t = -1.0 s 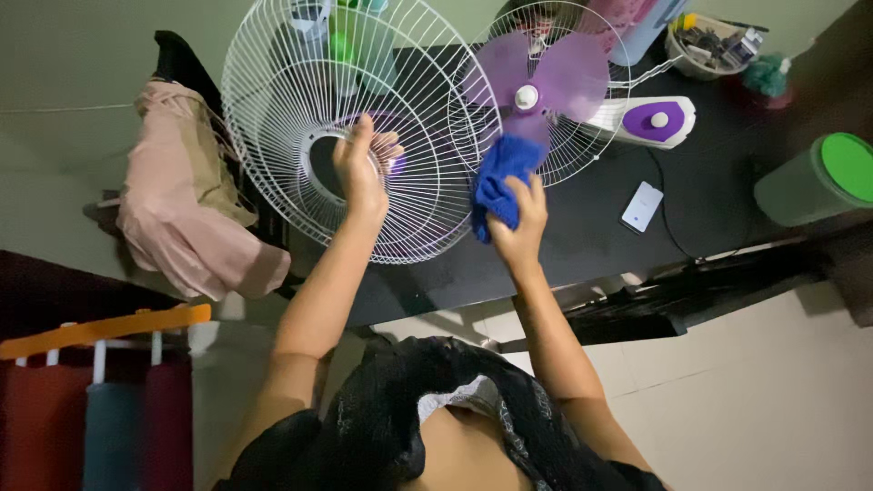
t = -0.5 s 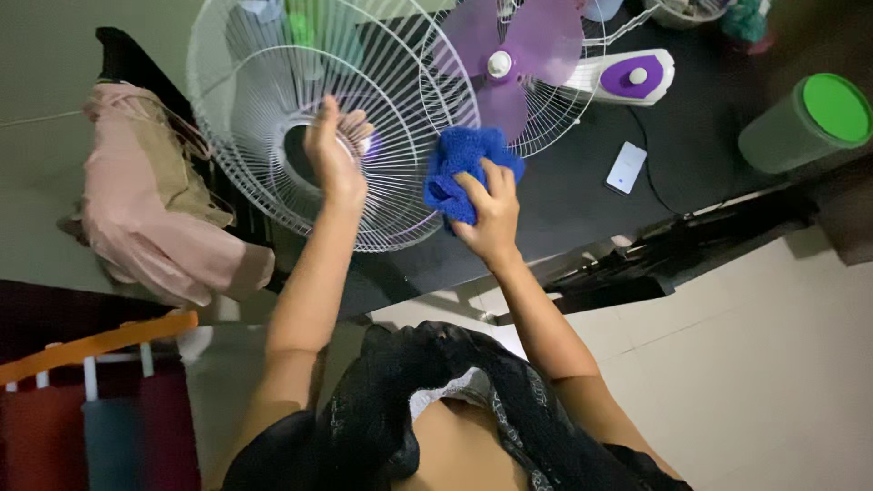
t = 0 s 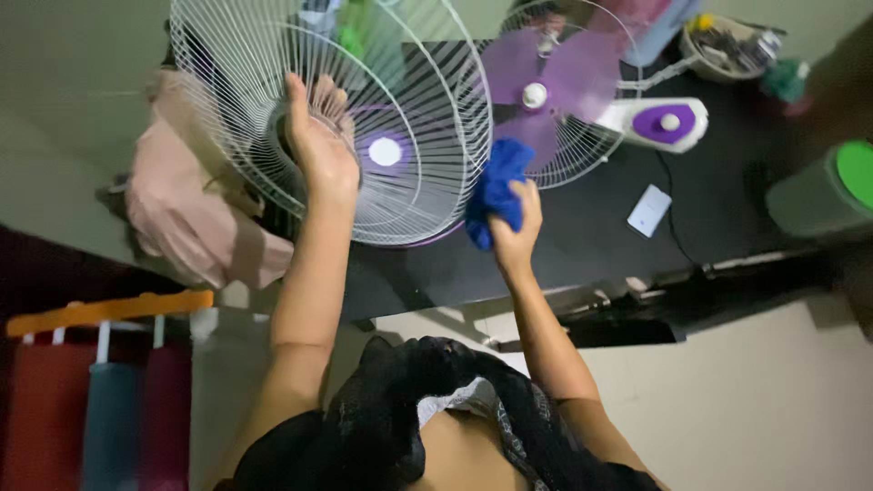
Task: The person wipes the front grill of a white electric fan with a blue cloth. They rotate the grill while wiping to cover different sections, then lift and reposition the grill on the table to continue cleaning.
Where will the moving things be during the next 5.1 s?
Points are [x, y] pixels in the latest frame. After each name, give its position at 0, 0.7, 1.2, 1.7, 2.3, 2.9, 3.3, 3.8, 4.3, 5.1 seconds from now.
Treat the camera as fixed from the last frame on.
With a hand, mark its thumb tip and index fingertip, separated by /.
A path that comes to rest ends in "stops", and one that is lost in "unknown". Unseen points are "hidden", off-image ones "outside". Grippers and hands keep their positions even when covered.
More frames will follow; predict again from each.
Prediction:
white wire fan grill: [331, 104] outside outside outside outside outside outside outside outside outside
blue cloth: [498, 188] [321, 163] [148, 197] [56, 248] [1, 221] [101, 272] [13, 191] [63, 198] [77, 231] [114, 208]
left hand: [282, 70]/[321, 77] [97, 195]/[79, 208] [39, 236]/[10, 264] outside outside outside outside outside outside outside
right hand: [494, 215]/[510, 182] [326, 204]/[324, 164] [178, 245]/[145, 200] [104, 306]/[54, 271] [79, 282]/[10, 247] [149, 308]/[90, 293] [99, 256]/[35, 219] [94, 176]/[48, 179] [65, 202]/outside [158, 222]/[66, 194]

